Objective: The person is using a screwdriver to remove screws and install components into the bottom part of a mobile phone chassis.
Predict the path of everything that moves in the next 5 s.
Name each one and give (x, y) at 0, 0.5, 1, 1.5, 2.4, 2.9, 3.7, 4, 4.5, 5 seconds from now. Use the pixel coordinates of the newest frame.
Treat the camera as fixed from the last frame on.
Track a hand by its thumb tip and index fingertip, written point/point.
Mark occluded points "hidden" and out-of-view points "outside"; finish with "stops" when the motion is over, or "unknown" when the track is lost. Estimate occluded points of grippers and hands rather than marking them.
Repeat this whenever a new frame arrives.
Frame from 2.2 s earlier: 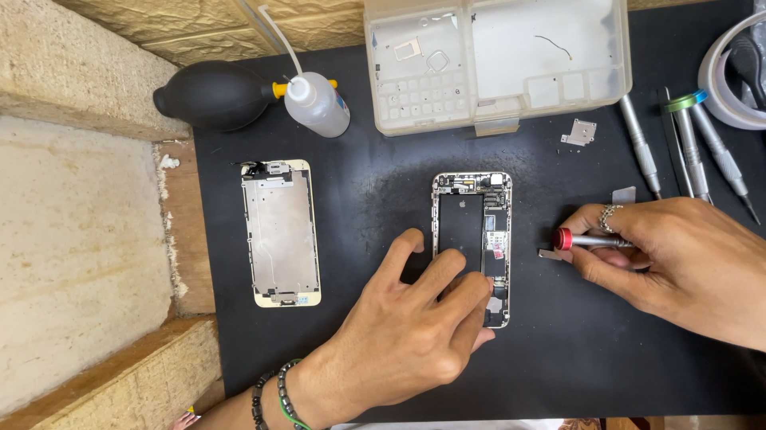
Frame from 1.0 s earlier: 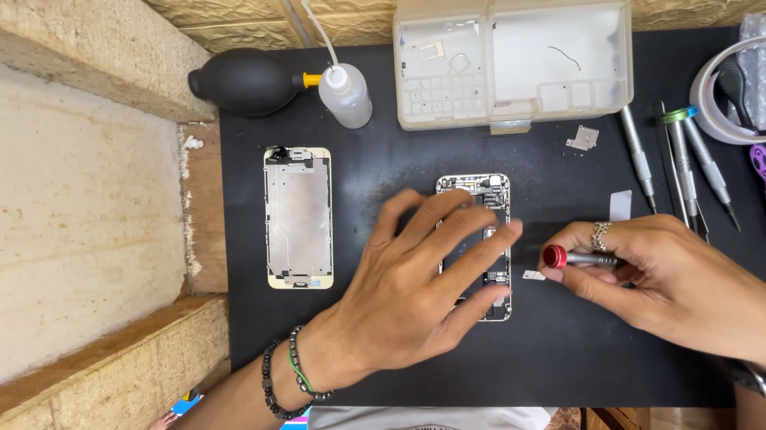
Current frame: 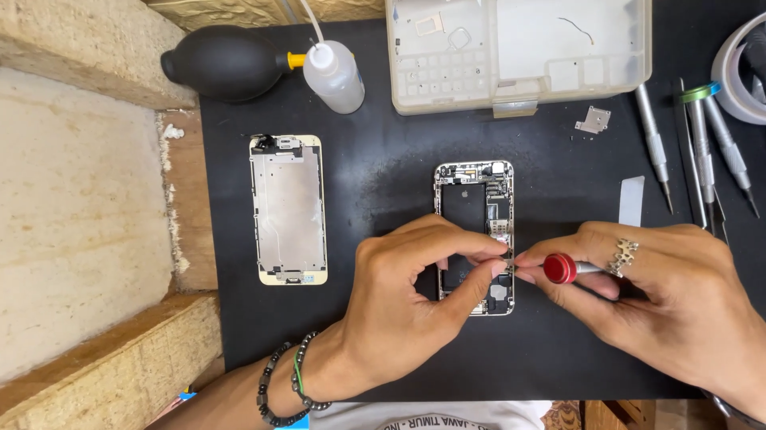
red-capped silver screwdriver: (589, 268) (567, 281) (655, 234) (552, 272) (585, 256) (609, 220) (654, 163) (666, 155) (662, 140) (630, 131)
small metal connector bracket: (510, 265) (505, 264) (568, 231) (503, 274) stops
left hand: (498, 259)/(501, 252) (500, 265)/(504, 253) (484, 231)/(480, 208) (494, 355)/(501, 169) (495, 314)/(471, 277) (490, 319)/(484, 274) (463, 268)/(505, 208) (449, 221)/(450, 140) (423, 234)/(429, 222) (412, 246)/(405, 243)
right hand: (525, 285)/(521, 261) (526, 282)/(520, 259) (578, 242)/(584, 232) (521, 288)/(512, 266) (535, 276)/(532, 249) (560, 235)/(570, 175) (661, 154)/(685, 92) (667, 144)/(681, 132) (641, 153)/(735, 107) (606, 141)/(699, 102)

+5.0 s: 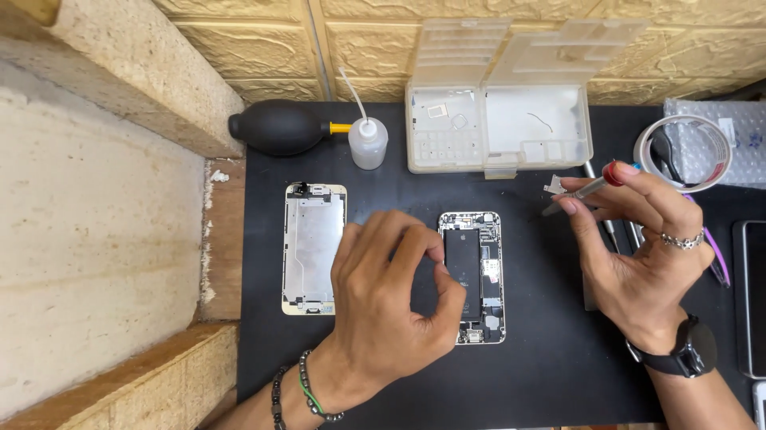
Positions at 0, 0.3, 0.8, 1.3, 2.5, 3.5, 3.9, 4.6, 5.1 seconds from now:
red-capped silver screwdriver: (583, 192) (579, 187) (566, 188) (563, 185) (596, 197) (578, 213) stops
left hand: (435, 270)/(433, 265) (447, 271)/(436, 266) (450, 267)/(436, 270) (452, 263)/(437, 271) (525, 271)/(522, 219) (516, 264)/(510, 247) (516, 260)/(508, 252) (508, 252)/(503, 250) (504, 254)/(500, 249)
right hand: (567, 199)/(623, 175) (566, 187)/(642, 179) (552, 192)/(620, 183) (545, 189)/(620, 179) (590, 196)/(668, 161) (571, 219)/(647, 175) (567, 218)/(646, 177) (572, 213)/(649, 176) (566, 215)/(643, 179)

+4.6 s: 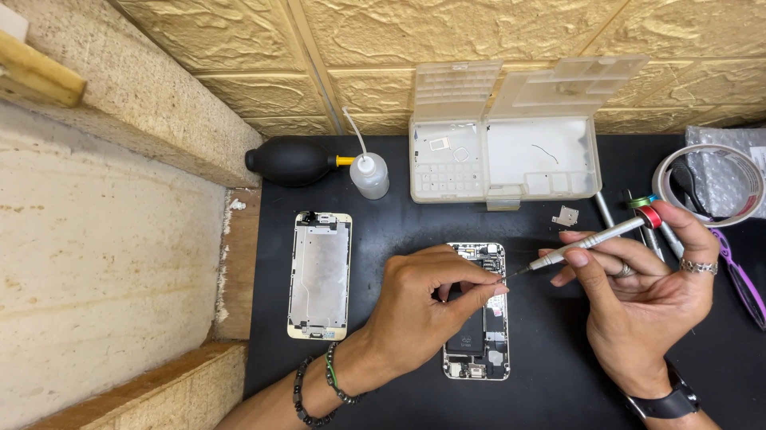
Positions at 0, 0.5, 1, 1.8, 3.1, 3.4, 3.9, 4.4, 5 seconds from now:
red-capped silver screwdriver: (584, 244) (581, 245) (581, 246) (581, 247) (608, 243) (623, 272) (600, 300) (608, 311) (610, 319)
left hand: (504, 287)/(500, 284) (502, 288)/(497, 283) (501, 284)/(494, 281) (501, 283)/(495, 280) (470, 263)/(468, 249) (461, 260)/(458, 242) (456, 255)/(451, 233) (457, 248)/(442, 240) (460, 250)/(442, 239)
right hand: (577, 248)/(657, 212) (571, 249)/(650, 215) (571, 250)/(656, 220) (571, 252)/(659, 221) (591, 244)/(691, 219) (616, 268)/(720, 238) (590, 299)/(673, 273) (595, 311)/(605, 318) (592, 321)/(602, 323)

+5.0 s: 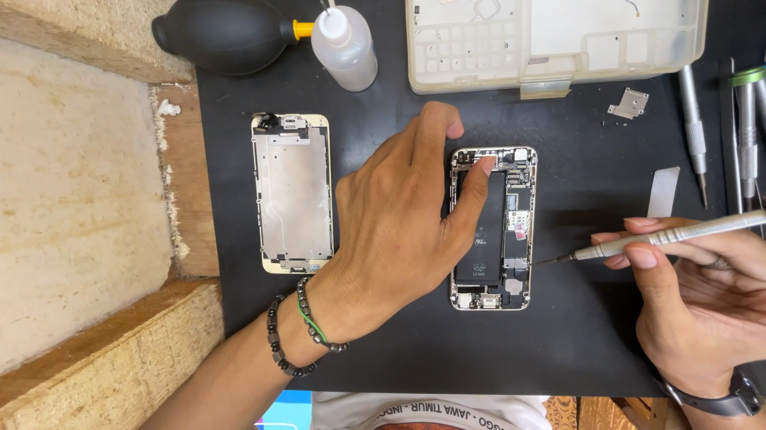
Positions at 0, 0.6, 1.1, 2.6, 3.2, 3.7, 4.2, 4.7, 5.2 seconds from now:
red-capped silver screwdriver: (664, 236) (664, 238) (664, 243) (634, 306) (617, 312) (612, 311) (607, 311) (600, 313) (597, 307)
left hand: (480, 156)/(453, 141) (479, 156)/(451, 140) (469, 154)/(446, 142) (502, 254)/(469, 121) (501, 255)/(466, 121) (502, 256)/(467, 120) (509, 263)/(469, 125) stops
right hand: (640, 240)/(651, 242) (637, 239)/(651, 247) (636, 244)/(655, 251) (578, 294)/(589, 301) (567, 308)/(580, 294) (652, 320)/(583, 285) (574, 330)/(577, 278) (571, 318)/(576, 284) (670, 329)/(580, 285)

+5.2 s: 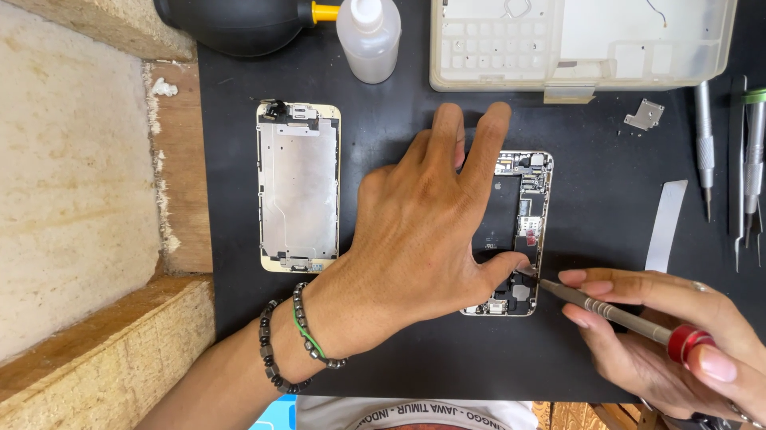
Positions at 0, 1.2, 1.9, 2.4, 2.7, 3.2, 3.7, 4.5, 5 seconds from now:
red-capped silver screwdriver: (610, 313) (604, 316) (605, 317) (610, 310) (610, 312) (652, 300) (682, 275) (696, 262) (702, 256)
left hand: (523, 266)/(500, 121) (522, 265)/(498, 120) (525, 267)/(500, 120) (529, 265)/(500, 120) (528, 263)/(498, 121) (531, 266)/(497, 120) (536, 265)/(503, 128) (547, 263)/(511, 144) (543, 257)/(511, 144)
right hand: (692, 338)/(589, 291) (645, 332)/(587, 295) (572, 325)/(590, 284) (689, 332)/(591, 291) (676, 331)/(566, 290) (587, 285)/outside (633, 248)/(714, 259) (641, 237)/outside (654, 227)/outside

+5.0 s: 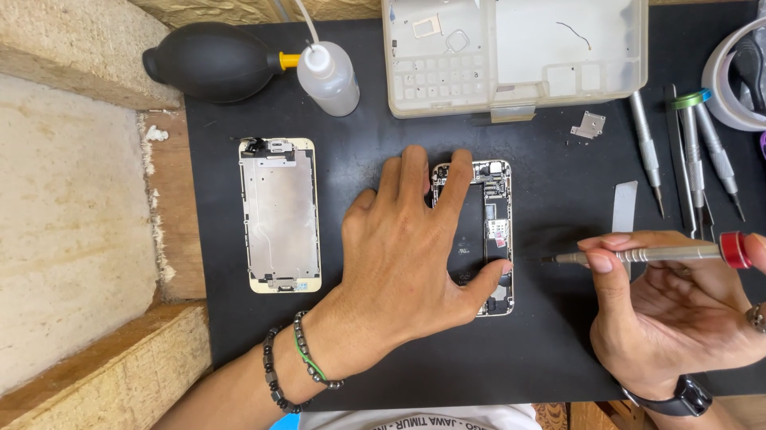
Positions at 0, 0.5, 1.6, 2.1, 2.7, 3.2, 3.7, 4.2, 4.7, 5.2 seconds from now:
red-capped silver screwdriver: (638, 254) (637, 254) (634, 244) (659, 227) (654, 239) (655, 236) (658, 234) (680, 248) (582, 270) (499, 261)
detached phone screen assembly: (280, 215) (280, 215) (280, 215) (276, 224) (288, 213) (288, 204) (291, 204) (316, 231) (445, 202) (411, 190)
open phone chassis with battery: (473, 238) (473, 238) (472, 242) (472, 242) (472, 242) (472, 242) (472, 242) (472, 242) (472, 242) (404, 258)
left hand: (501, 266)/(458, 166) (507, 256)/(459, 162) (335, 217)/(231, 154) (309, 232)/(213, 182) (321, 236)/(201, 142) (310, 231)/(207, 149) (315, 231)/(250, 185) (345, 251)/(301, 180) (497, 220)/(437, 105) (441, 195)/(384, 92)
right hand: (597, 231)/(717, 219) (598, 235)/(734, 230) (592, 229)/(721, 215) (636, 221)/outside (626, 234)/outside (627, 233)/outside (629, 235)/(755, 196) (681, 243)/outside (577, 250)/(572, 195) (496, 271)/(479, 200)

